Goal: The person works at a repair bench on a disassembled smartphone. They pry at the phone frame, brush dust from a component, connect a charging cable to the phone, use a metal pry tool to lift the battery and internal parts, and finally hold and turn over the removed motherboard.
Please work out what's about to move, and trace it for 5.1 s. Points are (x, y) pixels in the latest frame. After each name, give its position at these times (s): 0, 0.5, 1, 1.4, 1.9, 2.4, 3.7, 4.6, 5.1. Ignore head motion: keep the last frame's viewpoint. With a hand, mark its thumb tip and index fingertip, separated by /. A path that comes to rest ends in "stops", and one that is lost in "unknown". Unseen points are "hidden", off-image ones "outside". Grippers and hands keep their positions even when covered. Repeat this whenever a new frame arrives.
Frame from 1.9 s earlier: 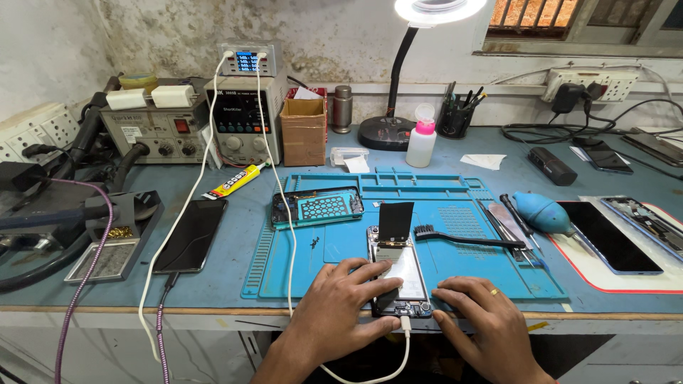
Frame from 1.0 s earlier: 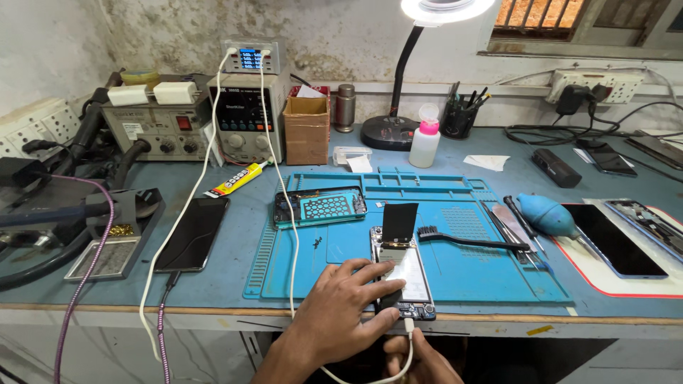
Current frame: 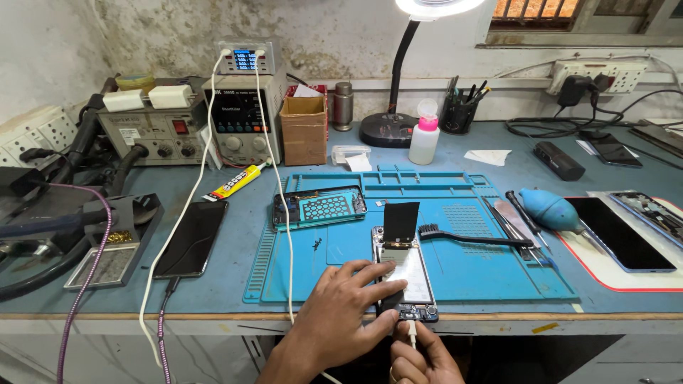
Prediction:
opened smartphone with silver battery: (406, 274) (406, 275) (406, 277) (405, 275) (403, 276) (400, 275) (408, 277) (413, 285) (415, 286)
white charging cable: (290, 243) (290, 243) (283, 243) (280, 238) (273, 226) stops
black cleaning brush: (474, 240) (474, 240) (474, 240) (474, 240) (474, 240) (474, 198) (471, 194) stops
metal tweezers: (516, 235) (516, 235) (516, 235) (516, 235) (516, 235) hidden (532, 227) (527, 323) (541, 331)
phone motherboard with black flap: (398, 234) (398, 234) (398, 234) (398, 234) (398, 234) (397, 236) (439, 256) (458, 281) (459, 281)
left hand: (393, 316)/(404, 283) (394, 319)/(403, 283) (390, 321)/(397, 281) (387, 321)/(394, 283) (415, 329)/(393, 280) (433, 327)/(410, 268) (403, 317)/(402, 260) (380, 323)/(382, 265) (392, 322)/(389, 278)
right hand: (418, 323)/(409, 327) (420, 331)/(407, 326) (421, 343)/(395, 327) unknown

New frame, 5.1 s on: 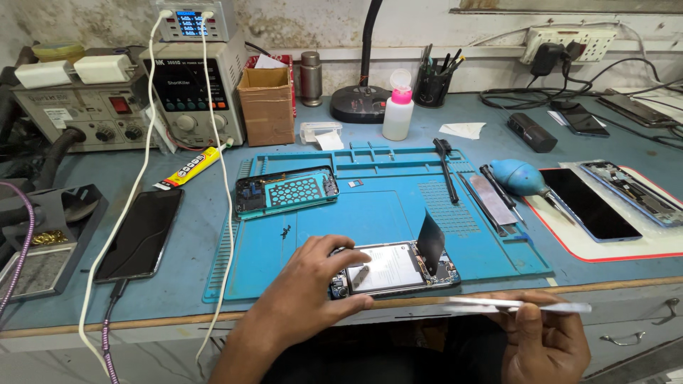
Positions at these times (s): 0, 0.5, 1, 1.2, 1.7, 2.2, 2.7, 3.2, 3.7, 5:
opened smartphone with silver battery: (393, 269) (405, 268) (400, 262) (406, 269) stops
metal tweezers: (516, 306) (453, 250) (435, 213) (437, 207) (442, 236) (443, 237) (449, 220) (423, 224) (429, 219) (419, 245)
phone motherboard with black flap: (438, 263) (442, 257) (418, 233) stops
left hand: (370, 307)/(366, 262) (392, 302)/(401, 269) (407, 314)/(395, 270) (410, 345)/(407, 287) (405, 343)/(407, 286) (407, 343)/(408, 286) (407, 342)/(407, 286) stops
right hand: (530, 300)/(524, 294) (436, 260)/(440, 245) (424, 226)/(427, 218) (429, 222)/(431, 212) (445, 247)/(437, 236) (438, 245)/(438, 245) (441, 234)/(434, 247) (419, 236)/(413, 230) (423, 233)/(410, 239) (416, 258)/(402, 235)

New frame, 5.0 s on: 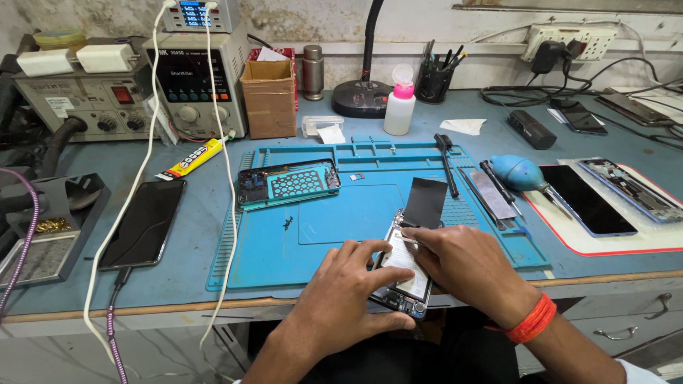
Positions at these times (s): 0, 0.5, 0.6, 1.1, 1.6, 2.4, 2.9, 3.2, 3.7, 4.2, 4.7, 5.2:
opened smartphone with silver battery: (406, 266) (407, 264) (409, 264) (408, 264) (406, 265) (407, 262) (408, 263) (409, 263) (408, 263) (403, 264) (388, 259) (390, 260)
metal tweezers: (419, 239) (444, 233) (444, 232) (442, 215) (441, 235) (440, 242) (455, 244) (454, 244) (449, 253) (529, 252) (506, 283) (495, 279)
phone motherboard with black flap: (419, 223) (419, 224) (420, 224) (418, 224) (417, 224) (419, 223) (419, 224) (419, 224) (419, 223) (430, 237) (429, 244) (429, 245)
left hand: (410, 331)/(406, 277) (409, 331)/(405, 277) (410, 332)/(406, 277) (411, 330)/(407, 277) (410, 330)/(406, 277) (410, 332)/(407, 279) (410, 332)/(407, 279) (411, 332)/(407, 278) (418, 333)/(407, 277) (391, 309)/(394, 271) (359, 302)/(381, 262) (358, 300)/(380, 261)
right hand: (416, 251)/(402, 230) (440, 244)/(432, 236) (438, 243)/(429, 235) (433, 227)/(428, 236) (434, 243)/(425, 228) (432, 250)/(428, 237) (444, 251)/(438, 229) (447, 254)/(439, 234) (448, 260)/(436, 235) (563, 217)/(513, 234) (509, 284)/(513, 275) (492, 287)/(492, 277)

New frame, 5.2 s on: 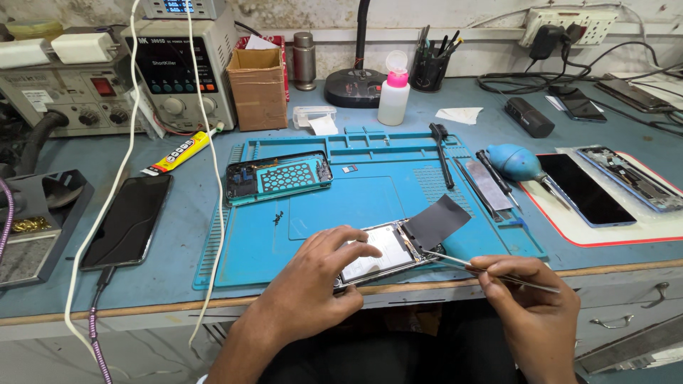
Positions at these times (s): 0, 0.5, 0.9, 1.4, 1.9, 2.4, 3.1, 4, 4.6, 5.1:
metal tweezers: (491, 271) (490, 273) (484, 295) (482, 299) (474, 307) (476, 297) (486, 283) (463, 303) (463, 307) (456, 321)
right hand: (488, 279)/(489, 269) (485, 283)/(485, 272) (476, 297)/(483, 293) (477, 301)/(483, 296) (468, 305)/(472, 300) (468, 299)/(470, 282) (482, 286)/(481, 273) (458, 301)/(460, 286) (452, 304)/(455, 289) (442, 313)/(446, 304)

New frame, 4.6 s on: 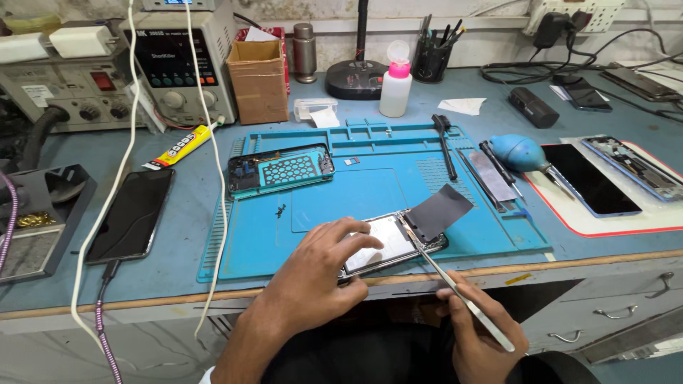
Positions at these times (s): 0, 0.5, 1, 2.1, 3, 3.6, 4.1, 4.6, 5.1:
metal tweezers: (466, 299) (459, 312) (472, 309) (482, 299) (503, 294) (472, 291) (462, 297) (462, 294) (460, 290)
right hand: (455, 296)/(458, 281) (445, 304)/(449, 296) (458, 302)/(464, 292) (471, 294)/(477, 283) (487, 289)/(496, 277) (458, 283)/(467, 270) (448, 287)/(461, 286) (447, 288)/(463, 289) (447, 286)/(462, 283)

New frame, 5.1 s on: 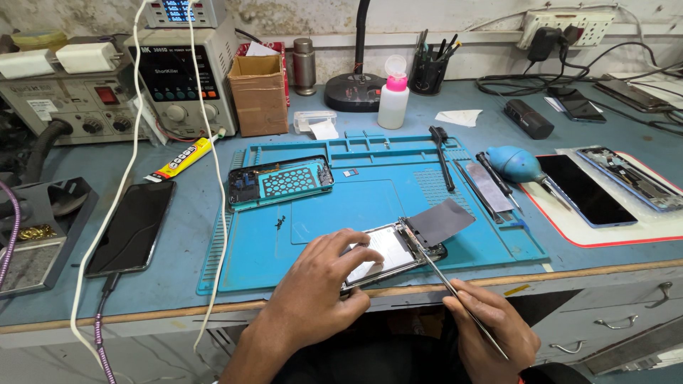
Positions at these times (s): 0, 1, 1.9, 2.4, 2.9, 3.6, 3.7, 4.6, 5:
metal tweezers: (460, 301) (459, 293) (527, 283) (551, 267) (542, 265) (535, 264) (537, 265) hidden hidden
phone motherboard with black flap: (425, 238) (425, 235) (427, 232) (434, 223) (438, 218) (438, 207) (434, 191) (389, 168) (389, 172)
left hand: (358, 296)/(375, 264) (366, 291)/(377, 258) (436, 253)/(418, 205) (450, 240)/(435, 192) (456, 237)/(443, 185) (458, 215)/(440, 169) (453, 195)/(432, 159) (351, 161)/(384, 173) (349, 168)/(387, 179)
right hand: (447, 296)/(461, 293) (446, 289)/(462, 287) (537, 279)/(531, 272) (571, 265)/(550, 257) (562, 264)/(540, 257) (554, 261)/(537, 255) (554, 260)/(538, 254) (436, 201)/(438, 185) (417, 186)/(413, 180)

